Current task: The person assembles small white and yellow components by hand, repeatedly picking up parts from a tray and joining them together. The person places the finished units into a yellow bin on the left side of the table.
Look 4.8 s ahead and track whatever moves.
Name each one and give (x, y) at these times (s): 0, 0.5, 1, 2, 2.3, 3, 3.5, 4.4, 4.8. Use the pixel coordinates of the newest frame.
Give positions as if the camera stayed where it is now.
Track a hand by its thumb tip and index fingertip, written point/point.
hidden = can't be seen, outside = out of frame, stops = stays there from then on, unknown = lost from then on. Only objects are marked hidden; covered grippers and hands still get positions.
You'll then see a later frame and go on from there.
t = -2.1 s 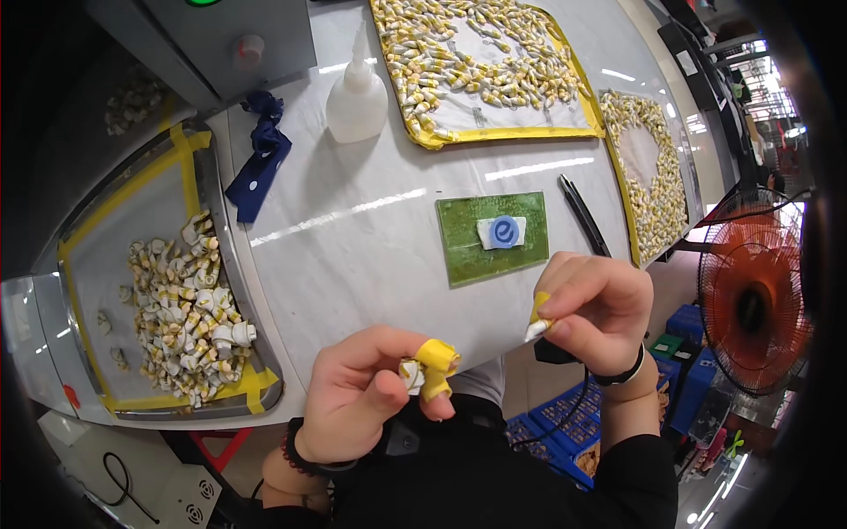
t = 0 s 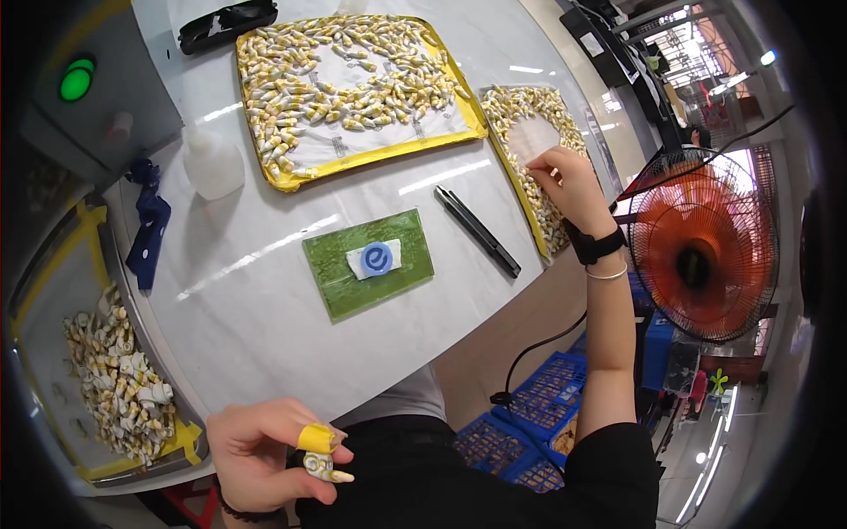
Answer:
white and yellow figurine torso: (316, 464) (304, 467) (296, 461) (339, 452) (353, 456) (357, 434) (326, 431) hidden hidden
white and yellow figurine arm: (339, 476) (324, 481) (325, 471) (369, 456) (382, 460) (383, 446) (313, 436) hidden hidden
white and yellow figurine arm: hidden hidden (425, 254) (363, 431) (362, 440) (369, 422) (336, 445) hidden hidden
left hand: (342, 499)/(318, 439) (324, 503)/(300, 440) (316, 499)/(287, 435) (379, 483)/(319, 435) (373, 464)/(339, 441) (381, 440)/(336, 412) (338, 456)/(325, 408) (46, 209)/(39, 180) (15, 229)/(18, 212)
right hand: (536, 172)/(532, 163) (540, 177)/(539, 173) (462, 254)/(439, 241) (383, 423)/(374, 416) (372, 439)/(372, 439) (384, 426)/(380, 427) (586, 166)/(587, 150) (581, 181)/(581, 170) (592, 190)/(586, 175)

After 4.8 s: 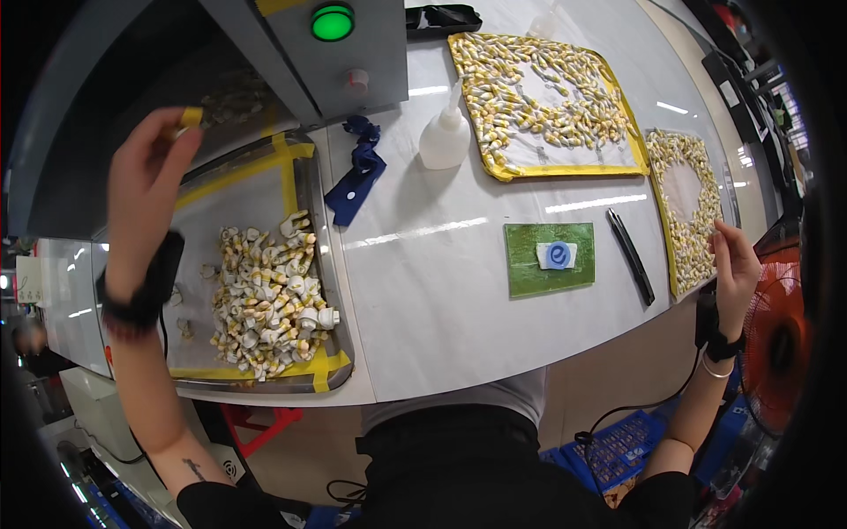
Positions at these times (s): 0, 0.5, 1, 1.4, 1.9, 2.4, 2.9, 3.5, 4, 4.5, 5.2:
white and yellow figurine torso: hidden (442, 395) (447, 372) (458, 362) (492, 370) (504, 348) (469, 360) (480, 386) (499, 401) (506, 406) (459, 375)
white and yellow figurine arm: hidden (590, 266) (563, 263) (567, 283) (512, 360) (514, 349) (573, 265) (563, 268) (517, 386) (519, 390) (477, 374)
left hand: (189, 134)/(192, 122) (436, 400)/(459, 394) (442, 386)/(454, 348) (432, 358)/(479, 353) (469, 360)/(493, 367) (494, 350)/(501, 348) (475, 382)/(462, 335) (499, 408)/(476, 360) (515, 416)/(499, 385) (524, 419)/(504, 393) (450, 395)/(464, 351)
right hand: (720, 240)/(717, 225) (604, 272)/(599, 259) (580, 273)/(576, 261) (581, 290)/(580, 280) (541, 363)/(530, 346) (538, 361)/(535, 334) (590, 278)/(587, 266) (581, 291)/(577, 274) (523, 391)/(533, 384) (525, 392)/(534, 388) (624, 141)/(621, 131)

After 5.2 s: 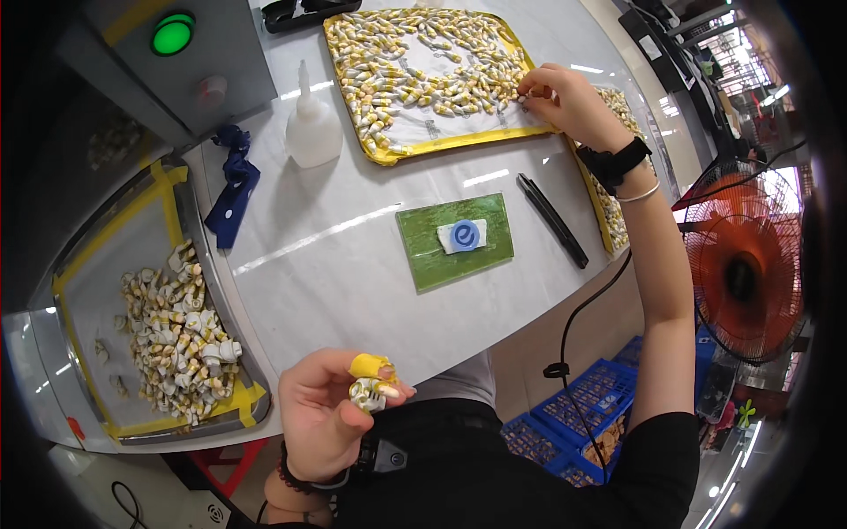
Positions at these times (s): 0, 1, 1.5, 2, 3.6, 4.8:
white and yellow figurine torso: (367, 394) (441, 427) (465, 452) (434, 449) (419, 382) (442, 407)
white and yellow figurine arm: (386, 390) (465, 434) (486, 460) (455, 461) hidden hidden
white and yellow figurine arm: (521, 98) (462, 389) (457, 393) (451, 398) (424, 378) (448, 396)
left hand: (354, 423)/(372, 363) (440, 457)/(457, 410) (457, 479)/(473, 438) (417, 472)/(452, 429) (413, 387)/(405, 381) (425, 381)/(429, 406)
right hand: (532, 103)/(529, 93) (481, 383)/(465, 375) (479, 402)/(466, 395) (480, 378)/(464, 366) (456, 370)/(436, 368) (456, 377)/(459, 378)

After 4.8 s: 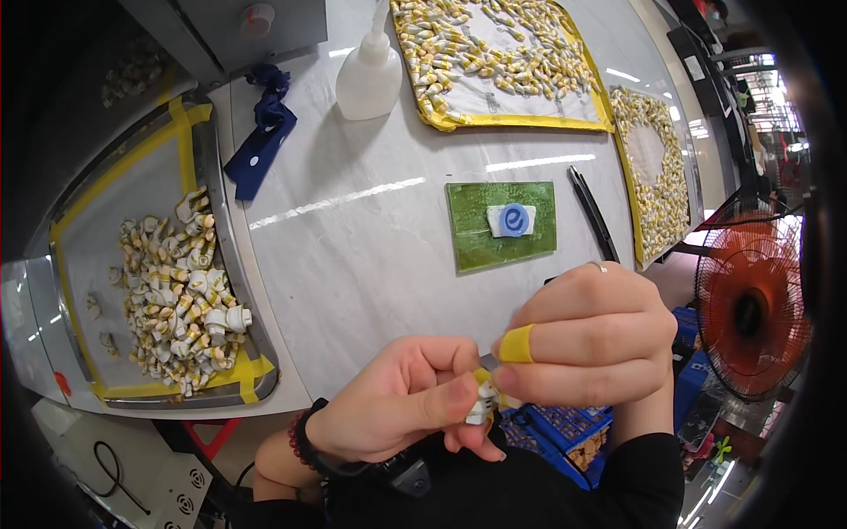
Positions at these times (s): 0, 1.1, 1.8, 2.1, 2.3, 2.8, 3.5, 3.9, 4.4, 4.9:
white and yellow figurine torso: (479, 402) (469, 413) (490, 435) (395, 438) hidden hidden hidden hidden hidden hidden
white and yellow figurine arm: hidden (495, 421) (522, 439) (429, 444) hidden hidden hidden hidden hidden hidden
white and yellow figurine arm: (495, 393) (498, 398) (519, 423) (427, 426) hidden hidden hidden hidden hidden hidden
white and yellow figurine torso: hidden hidden hidden hidden hidden hidden (373, 429) (384, 369) (387, 362) (429, 390)
white and yellow figurine arm: hidden hidden hidden hidden hidden hidden (559, 94) (577, 168) (527, 228) (542, 351)
left hand: (467, 373)/(462, 399) (489, 439)/(460, 380) (498, 451)/(481, 414) (407, 456)/(364, 418) (145, 335)/(114, 286) (107, 115)/(99, 84) (342, 432)/(399, 399) (394, 390)/(421, 362) (370, 380)/(423, 346) (466, 424)/(441, 355)
right hand: (505, 372)/(512, 374) (526, 416)/(524, 403) (539, 397)/(535, 393) (562, 379)/(567, 371) (598, 342)/(610, 325) (653, 304)/(655, 295) (572, 104)/(571, 95) (592, 174)/(591, 163) (556, 242)/(545, 226) (547, 341)/(555, 328)

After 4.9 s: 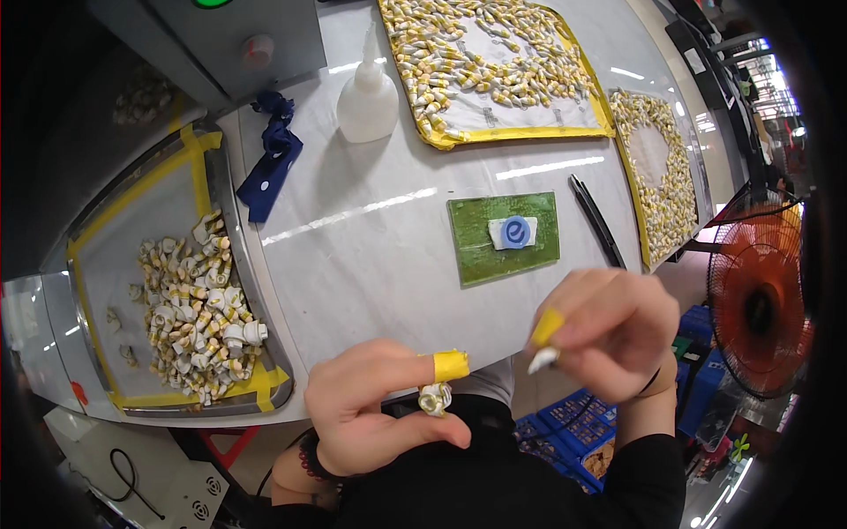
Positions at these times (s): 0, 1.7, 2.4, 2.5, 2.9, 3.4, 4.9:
white and yellow figurine torso: (434, 398) (471, 395) (389, 414) (387, 410) (393, 429) (402, 424) (468, 433)
white and yellow figurine arm: (541, 360) hidden (416, 431) (412, 426) (419, 450) (432, 438) (497, 441)
white and yellow figurine arm: hidden hidden hidden hidden (648, 181) (522, 240) (488, 417)
left hand: (470, 430)/(445, 364) (464, 383)/(493, 384) (418, 438)/(432, 386) (415, 435)/(428, 388) (414, 452)/(426, 399) (428, 454)/(404, 386) (484, 443)/(466, 412)
right hand: (547, 350)/(552, 337) (521, 390)/(523, 375) (661, 178)/(663, 174) (660, 178)/(664, 175) (653, 195)/(651, 179) (545, 254)/(544, 246) (491, 415)/(509, 415)

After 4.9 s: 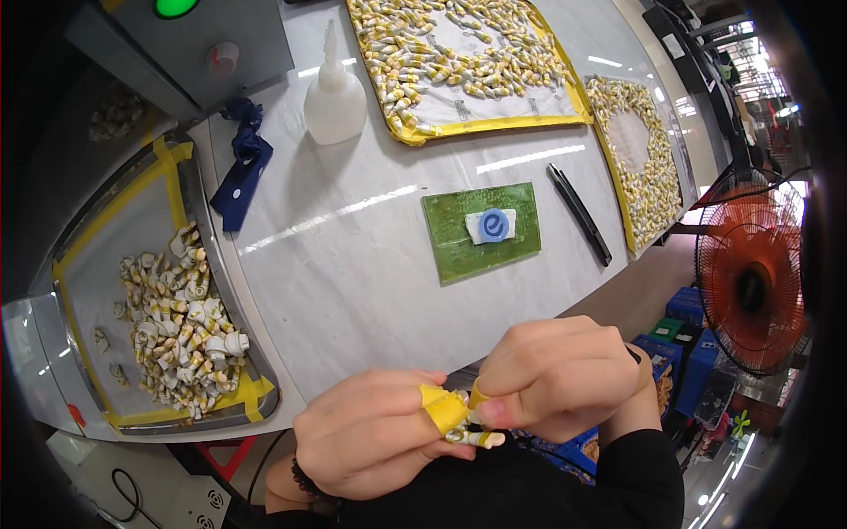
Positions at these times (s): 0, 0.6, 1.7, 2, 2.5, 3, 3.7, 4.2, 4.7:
white and yellow figurine torso: (457, 431) (443, 407) (460, 413) (455, 431) (274, 329) (157, 219) stops
white and yellow figurine arm: (486, 439) (446, 428) (464, 418) (465, 444) hidden hidden hidden hidden hidden
white and yellow figurine arm: (474, 415) (464, 421) (475, 433) (466, 434) hidden hidden hidden hidden hidden
white and yellow figurine arm: hidden hidden hidden hidden hidden hidden hidden (562, 83) (513, 230)
left hand: (473, 441)/(451, 411) (459, 421)/(439, 381) (465, 421)/(448, 398) (431, 438)/(423, 413) (69, 261)/(56, 211) (101, 124)/(98, 112) (70, 169)/(65, 160) unknown
right hand: (477, 414)/(494, 412) (479, 419)/(488, 400) (477, 438)/(483, 413) (478, 440)/(465, 419) (532, 395)/(540, 353) (582, 344)/(596, 315) (564, 85)/(559, 70) (566, 90)/(566, 81) (536, 236)/(531, 228)

